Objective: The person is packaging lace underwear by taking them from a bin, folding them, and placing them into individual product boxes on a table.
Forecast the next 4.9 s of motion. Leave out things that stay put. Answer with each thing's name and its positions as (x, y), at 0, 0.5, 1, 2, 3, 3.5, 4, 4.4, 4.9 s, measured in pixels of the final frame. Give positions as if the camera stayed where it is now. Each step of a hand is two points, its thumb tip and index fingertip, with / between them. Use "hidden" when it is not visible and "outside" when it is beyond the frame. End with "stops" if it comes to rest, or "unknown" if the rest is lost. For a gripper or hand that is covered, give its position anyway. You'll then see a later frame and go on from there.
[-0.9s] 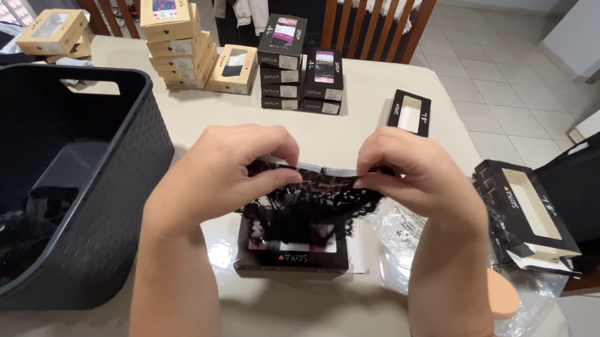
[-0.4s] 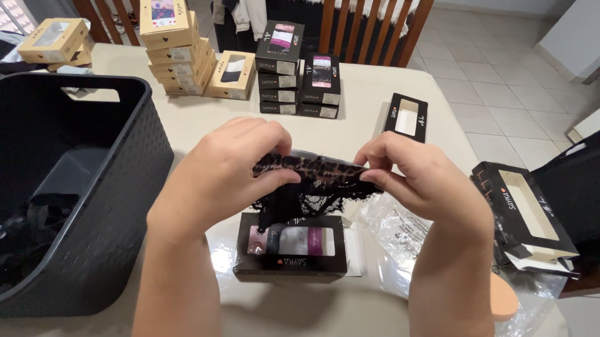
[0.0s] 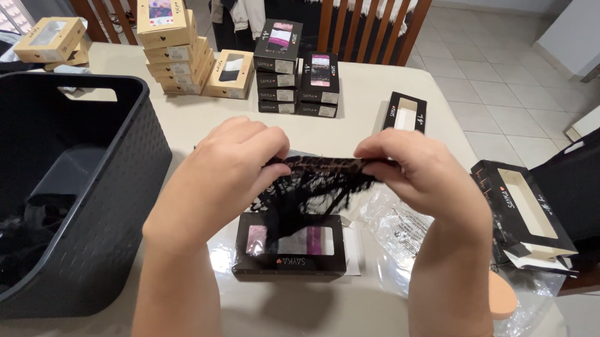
black lace underwear with leopard waistband: (305, 187) (298, 175) (304, 171) (315, 182) (315, 206) (321, 187) (319, 201) (318, 234) (315, 238)
left hand: (283, 170)/(270, 162) (287, 154)/(274, 153) (289, 152)/(290, 137) (283, 159)/(281, 166) (304, 198)/(290, 180) (275, 173)/(279, 174) (315, 214)/(294, 195) (329, 230)/(297, 232) (328, 213)/(293, 213)
right hand: (368, 166)/(360, 156) (368, 163)/(371, 165) (363, 150)/(373, 155) (377, 144)/(378, 148) (358, 186)/(348, 159) (368, 158)/(362, 156) (364, 164)/(351, 170) (338, 220)/(312, 171) (345, 199)/(347, 193)

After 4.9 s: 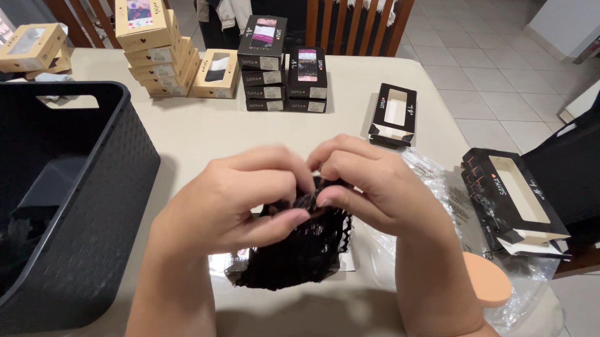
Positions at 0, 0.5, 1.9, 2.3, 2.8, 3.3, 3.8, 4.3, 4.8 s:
black lace underwear with leopard waistband: (295, 239) (290, 223) (259, 200) (271, 202) (275, 210) (278, 199) (272, 206) (302, 211) (300, 190)
left hand: (307, 213)/(272, 215) (298, 186)/(267, 189) (248, 186)/(203, 181) (264, 182)/(276, 162) (267, 177)/(299, 148) (276, 168)/(289, 143) (273, 169)/(288, 154) (301, 178)/(299, 172) (295, 170)/(288, 163)
right hand: (323, 197)/(328, 191) (325, 192)/(325, 174) (339, 167)/(335, 144) (346, 163)/(329, 169) (336, 169)/(312, 152) (345, 156)/(326, 140) (318, 171)/(294, 168) (331, 187)/(336, 189) (330, 164)/(327, 168)

